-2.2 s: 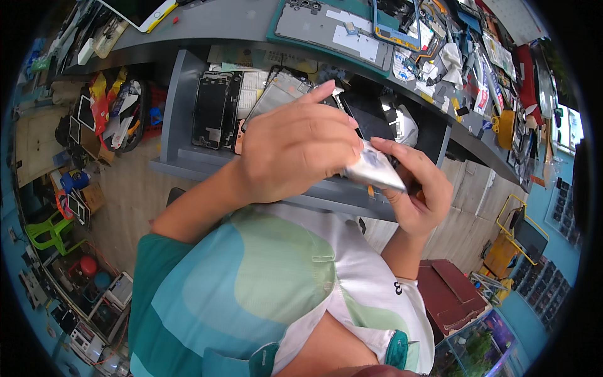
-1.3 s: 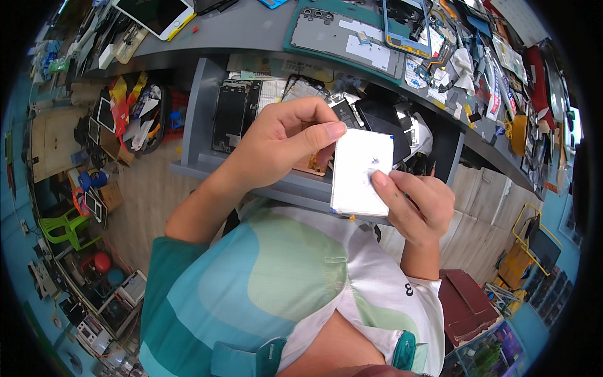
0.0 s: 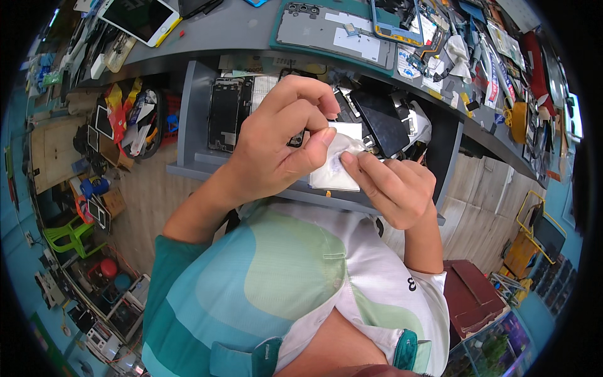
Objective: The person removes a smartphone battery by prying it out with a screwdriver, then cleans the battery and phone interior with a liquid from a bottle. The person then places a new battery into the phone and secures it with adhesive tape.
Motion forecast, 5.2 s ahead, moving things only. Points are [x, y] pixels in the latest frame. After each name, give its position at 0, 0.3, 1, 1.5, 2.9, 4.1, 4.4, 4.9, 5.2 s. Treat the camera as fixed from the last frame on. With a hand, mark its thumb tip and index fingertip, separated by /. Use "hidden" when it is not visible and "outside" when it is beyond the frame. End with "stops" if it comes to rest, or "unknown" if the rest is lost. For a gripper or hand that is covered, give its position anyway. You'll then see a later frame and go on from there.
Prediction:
phone battery with white translucent film: [336, 157] [334, 156] [336, 152] [339, 147] [336, 141] [331, 140] [330, 135] [334, 138] [334, 140]
left hand: [322, 138]/[318, 138] [330, 159]/[325, 157] [309, 127]/[300, 112] [330, 166]/[322, 122] [320, 161]/[323, 124] [317, 156]/[317, 123] [318, 152]/[315, 118] [326, 160]/[322, 119] [325, 162]/[323, 121]
right hand: [365, 180]/[354, 155] [358, 166]/[355, 157] [361, 171]/[354, 153] [367, 165]/[356, 149] [372, 153]/[376, 147] [362, 152]/[369, 127] [353, 154]/[364, 134] [349, 150]/[359, 152] [352, 151]/[362, 150]

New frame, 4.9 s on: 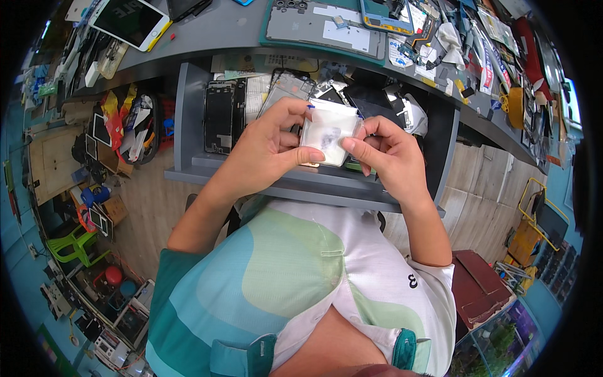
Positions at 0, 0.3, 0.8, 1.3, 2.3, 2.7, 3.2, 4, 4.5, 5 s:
phone battery with white translucent film: [329, 132] [329, 134] [331, 135] [330, 133] [331, 149] [330, 157] [328, 162] [321, 132] stops
left hand: [321, 154]/[315, 113] [320, 156]/[316, 115] [319, 156]/[315, 114] [322, 154]/[316, 112] [320, 133]/[316, 117] [314, 130]/[316, 132] [310, 127]/[312, 136] [307, 118]/[305, 114] [310, 117]/[304, 117] [305, 112]/[301, 114]
right hand: [344, 143]/[355, 144] [347, 143]/[358, 142] [350, 147]/[357, 141] [351, 140]/[358, 140] [348, 144]/[352, 135] [347, 150]/[352, 145] [348, 151]/[344, 150] [345, 148]/[353, 149] [345, 150]/[354, 156] [348, 145]/[355, 149]

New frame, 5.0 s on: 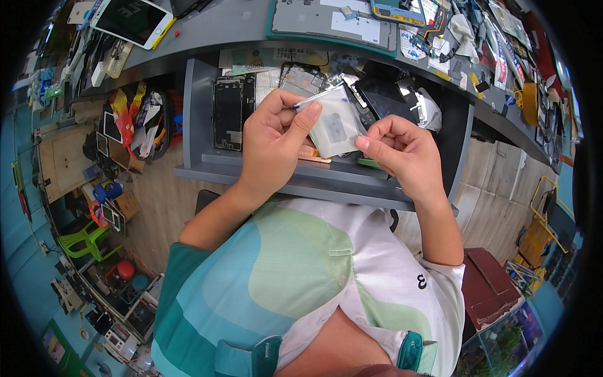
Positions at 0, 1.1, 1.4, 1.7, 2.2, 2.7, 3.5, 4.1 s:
phone battery with white translucent film: [332, 123] [334, 123] [334, 125] [344, 142] [359, 143] [378, 124] [378, 124] [363, 103]
left hand: [315, 106]/[311, 108] [315, 105]/[316, 104] [318, 106]/[317, 105] [333, 125]/[331, 119] [347, 134]/[345, 122] [346, 156]/[347, 127] [355, 149]/[353, 128] [345, 130]/[341, 132]
right hand: [360, 140]/[367, 144] [360, 134]/[368, 139] [356, 137]/[368, 132] [355, 139]/[366, 128] [380, 118]/[376, 122] [407, 105]/[399, 109] [408, 106]/[400, 108] [382, 125]/[376, 123]

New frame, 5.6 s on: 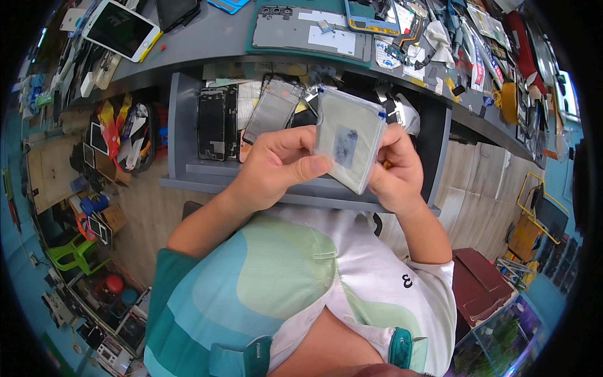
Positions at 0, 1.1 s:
phone battery with white translucent film: [348, 140] [328, 161]
left hand: [323, 162]/[331, 159] [315, 153]/[322, 99]

